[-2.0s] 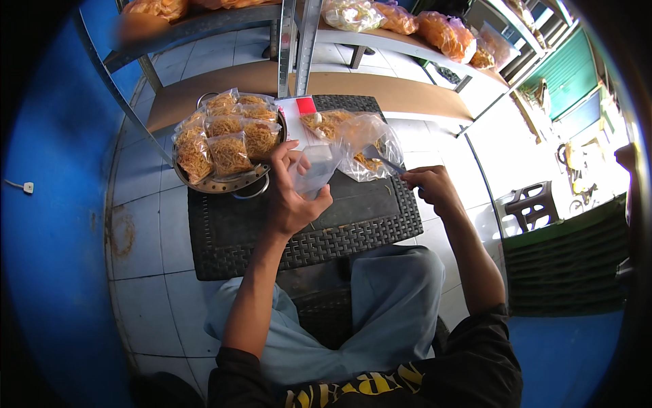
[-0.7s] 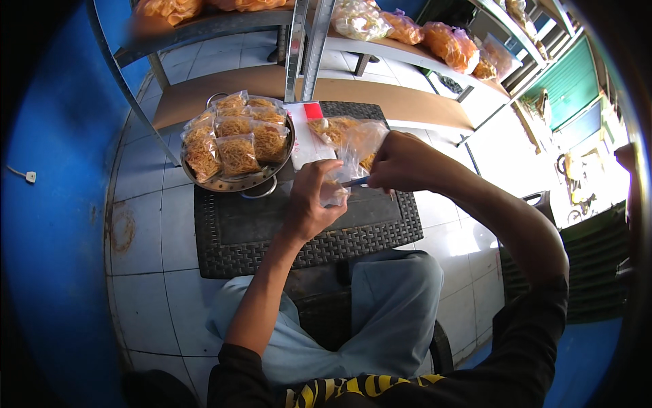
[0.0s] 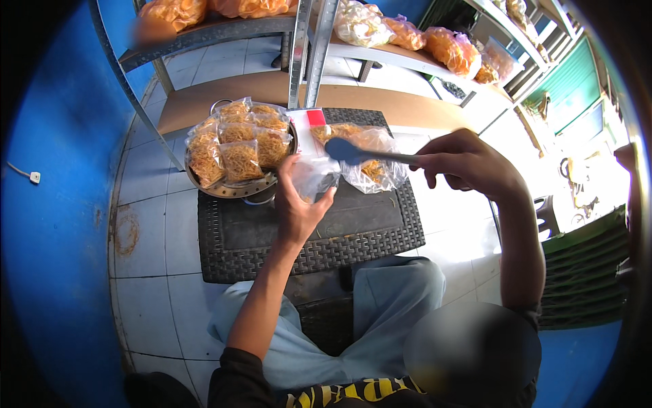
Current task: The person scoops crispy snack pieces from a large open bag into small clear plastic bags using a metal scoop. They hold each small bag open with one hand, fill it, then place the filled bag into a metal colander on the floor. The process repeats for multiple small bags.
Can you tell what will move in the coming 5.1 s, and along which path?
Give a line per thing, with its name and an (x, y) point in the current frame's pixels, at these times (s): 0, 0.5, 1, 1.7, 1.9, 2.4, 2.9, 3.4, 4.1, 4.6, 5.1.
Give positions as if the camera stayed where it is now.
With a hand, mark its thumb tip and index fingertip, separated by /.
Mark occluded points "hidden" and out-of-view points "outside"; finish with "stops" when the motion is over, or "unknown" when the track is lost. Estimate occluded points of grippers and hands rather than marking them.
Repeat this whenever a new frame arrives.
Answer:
small clear plastic bag: (315, 176) (314, 182) (302, 177) (316, 197) (326, 200) (322, 200) (307, 197) (319, 182) (319, 222) (310, 217) (307, 223)
metal spoon-tipped tongs: (373, 155) (389, 178) (382, 174) (388, 173) (381, 175) (393, 184) (389, 181) (389, 181) (389, 181) (389, 181) (377, 182)
left hand: (332, 189)/(299, 155) (317, 184)/(285, 157) (314, 183)/(276, 163) (341, 207)/(296, 178) (350, 212)/(305, 177) (347, 210)/(301, 179) (333, 222)/(275, 204) (283, 198)/(319, 201) (287, 182)/(320, 187) (281, 180)/(300, 188) (285, 184)/(299, 186)
right hand: (424, 158)/(419, 167) (391, 188)/(398, 191) (383, 181)/(389, 182) (386, 180)/(383, 185) (384, 183)/(384, 185) (378, 201)/(379, 189) (338, 208)/(340, 201) (340, 197)/(336, 188) (351, 243)/(350, 241) (378, 226)/(372, 210) (379, 198)/(389, 193)

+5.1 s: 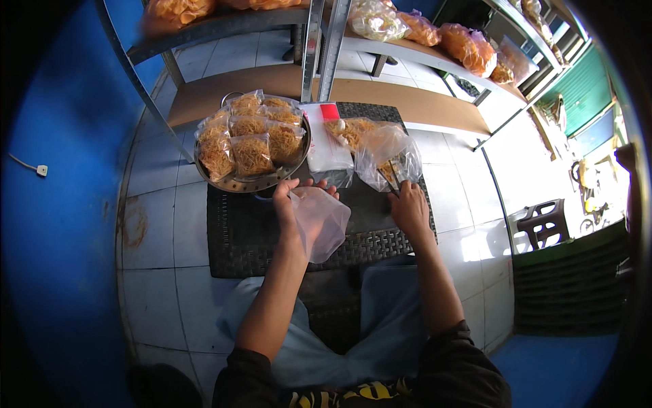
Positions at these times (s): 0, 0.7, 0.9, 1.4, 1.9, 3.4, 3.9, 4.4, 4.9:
small clear plastic bag: (319, 220) (318, 219) (323, 216) (331, 214) (332, 212) (334, 211) (338, 210) stops
metal spoon-tipped tongs: (391, 180) (397, 173) (396, 171) (408, 174) (404, 169) (418, 182) (431, 209) (420, 241) (402, 248)
right hand: (392, 196)/(402, 191) (399, 182)/(405, 180) (398, 179)/(402, 183) (416, 181)/(413, 189) (415, 174)/(415, 183) (427, 192)/(426, 197) (460, 230)/(454, 239) (460, 264)/(452, 276) (442, 268)/(435, 279)

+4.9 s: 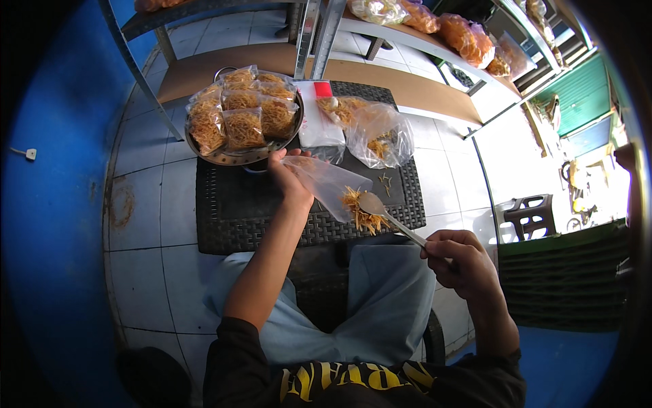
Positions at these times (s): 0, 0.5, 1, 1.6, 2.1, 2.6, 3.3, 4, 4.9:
small clear plastic bag: (328, 185) (339, 193) (337, 167) (337, 175) (339, 176) (332, 179) (327, 190) (336, 196) (325, 189)
metal spoon-tipped tongs: (394, 221) (361, 198) (353, 173) (352, 187) (363, 205) (444, 199) (377, 143) (376, 137) (382, 150)
left hand: (279, 149)/(296, 149) (289, 152)/(303, 153) (297, 140)/(309, 137) (291, 138)/(313, 140) (298, 136)/(309, 135) (298, 138)/(313, 139) (300, 143)/(313, 145) (312, 147)/(325, 148) (300, 142)/(311, 145)
right hand: (432, 244)/(426, 255) (389, 205)/(391, 221) (380, 185)/(390, 193) (363, 199)/(371, 194) (375, 223)/(385, 204) (467, 240)/(460, 244) (375, 147)/(383, 141) (376, 141)/(376, 130) (395, 164)/(392, 166)

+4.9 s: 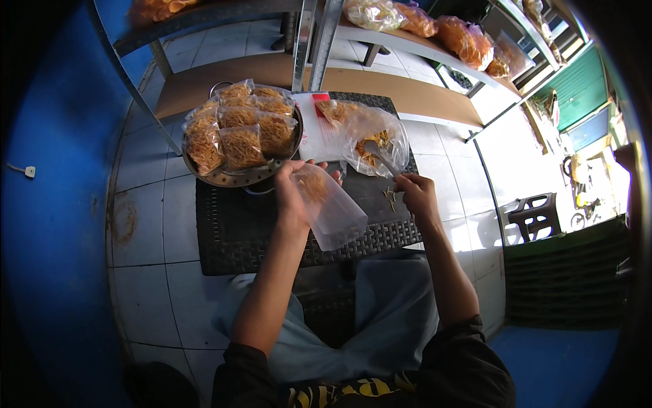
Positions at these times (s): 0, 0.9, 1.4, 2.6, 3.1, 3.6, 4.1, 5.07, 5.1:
right hand: (399, 177)/(396, 178) (389, 172)/(391, 175) (404, 172)/(400, 178) (381, 176)/(389, 177) (396, 170)/(403, 171) (400, 179)/(405, 162) (389, 175)/(397, 181) (380, 169)/(386, 174) (378, 166)/(383, 174)

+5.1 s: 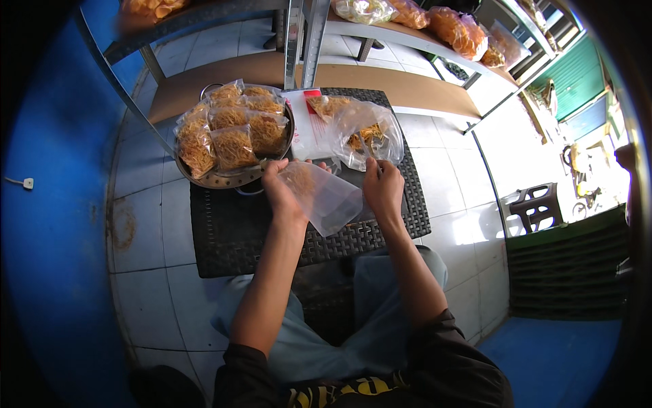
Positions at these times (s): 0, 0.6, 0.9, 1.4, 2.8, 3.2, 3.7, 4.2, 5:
metal spoon-tipped tongs: (368, 153) (380, 150) (376, 149) (370, 152) (372, 149) (371, 153) (370, 150) (377, 149) (409, 165)
right hand: (373, 161)/(378, 169) (389, 148)/(382, 166) (389, 143)/(382, 158) (380, 147)/(370, 152) (382, 155)/(385, 166) (381, 162)/(391, 169) (377, 163)/(384, 172) (393, 156)/(391, 168) (434, 180)/(431, 193)

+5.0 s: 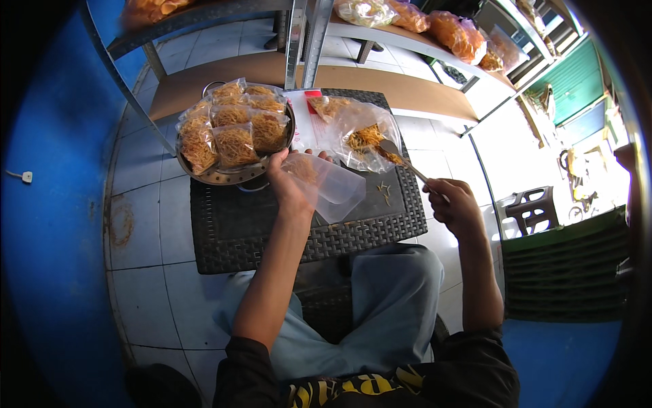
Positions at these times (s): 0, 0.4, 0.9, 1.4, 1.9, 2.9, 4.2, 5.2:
small clear plastic bag: (326, 186) (328, 187) (327, 189) (328, 189) (333, 192) (339, 198) (332, 178) (332, 186)
metal spoon-tipped tongs: (407, 165) (429, 204) (412, 241) (408, 248) (399, 236) (380, 227) (435, 180) (364, 158)
left hand: (282, 149)/(298, 151) (279, 149)/(295, 151) (277, 152)/(294, 151) (274, 153)/(294, 150) (281, 154)/(297, 148) (290, 157)/(306, 154) (296, 151)/(310, 145) (298, 152)/(322, 152)
right hand: (432, 180)/(428, 192) (465, 225)/(458, 241) (450, 259)/(444, 277) (448, 266)/(440, 283) (436, 253)/(434, 271) (415, 240)/(414, 258) (469, 207)/(450, 219) (359, 164)/(369, 169)

